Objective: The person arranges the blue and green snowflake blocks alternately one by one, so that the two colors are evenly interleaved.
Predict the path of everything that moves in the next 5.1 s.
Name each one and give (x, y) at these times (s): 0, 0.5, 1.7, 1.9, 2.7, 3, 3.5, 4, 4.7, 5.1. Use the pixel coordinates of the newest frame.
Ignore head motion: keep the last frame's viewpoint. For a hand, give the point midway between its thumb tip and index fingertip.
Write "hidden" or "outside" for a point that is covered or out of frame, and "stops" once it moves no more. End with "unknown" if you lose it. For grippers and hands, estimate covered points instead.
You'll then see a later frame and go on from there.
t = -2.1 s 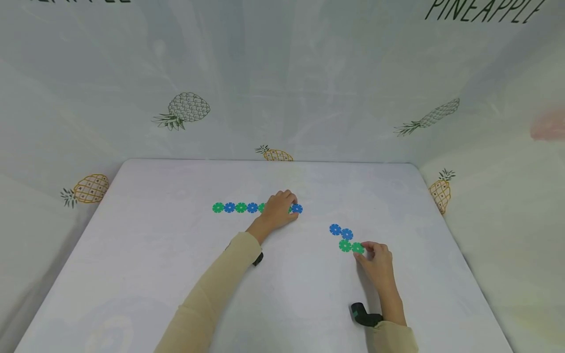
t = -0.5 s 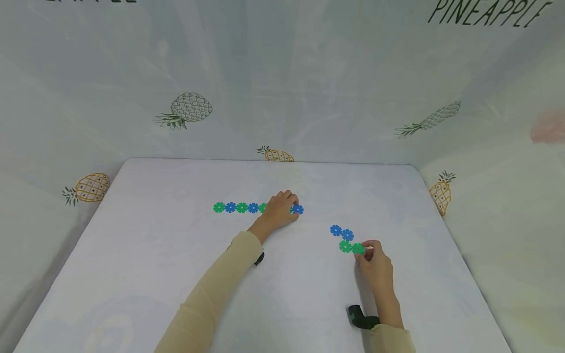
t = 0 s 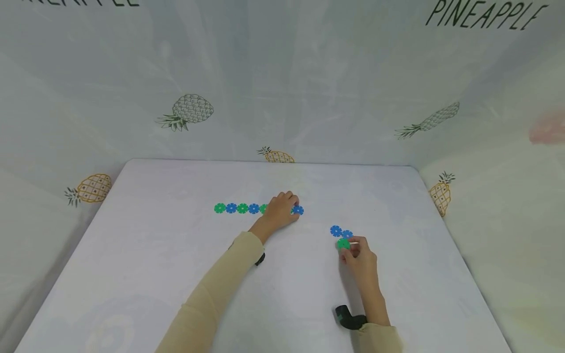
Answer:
green snowflake block: (343, 243) (324, 231) (311, 212) stops
right hand: (349, 248) (330, 235) (315, 212) stops

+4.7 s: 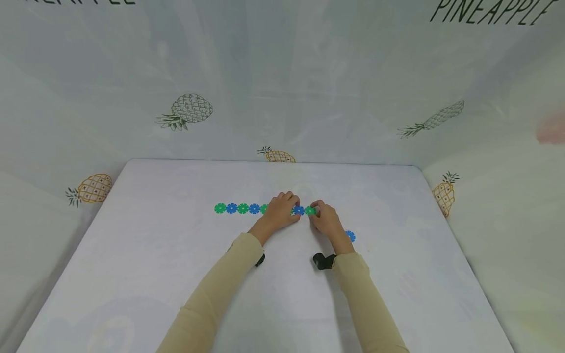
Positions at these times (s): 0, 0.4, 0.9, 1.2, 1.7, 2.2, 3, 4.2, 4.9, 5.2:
right hand: (313, 212) (312, 212) (313, 212) (315, 216) (331, 225) (355, 235) stops

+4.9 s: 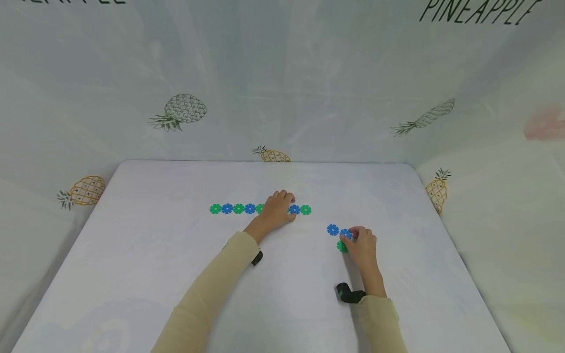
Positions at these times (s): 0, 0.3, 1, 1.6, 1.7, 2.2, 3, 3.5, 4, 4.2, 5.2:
blue snowflake block: (346, 233) (346, 234) (346, 233) (346, 233) (346, 234) (346, 234) (347, 234) (345, 231) (343, 222) (339, 219) (319, 210)
right hand: (351, 237) (350, 237) (350, 237) (350, 237) (350, 237) (350, 237) (351, 237) (349, 233) (349, 223) (344, 219) (321, 209)

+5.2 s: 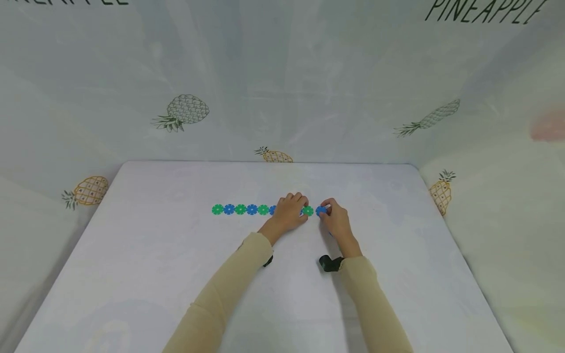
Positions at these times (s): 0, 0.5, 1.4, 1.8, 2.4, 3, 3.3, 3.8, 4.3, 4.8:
right hand: (324, 210) (323, 209) (323, 209) (322, 210) (322, 210) (322, 210) (322, 210) (324, 210) (341, 220) (349, 243)

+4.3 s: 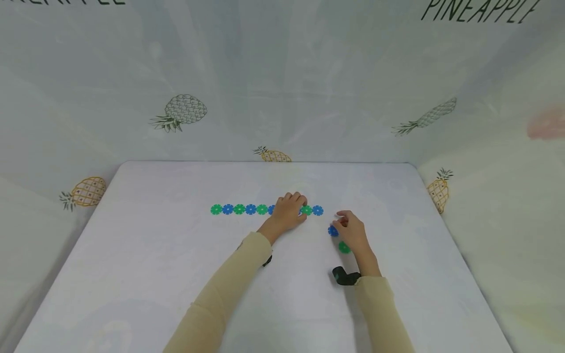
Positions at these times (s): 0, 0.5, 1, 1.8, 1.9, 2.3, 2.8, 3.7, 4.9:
right hand: (340, 219) (347, 242) (348, 248) stops

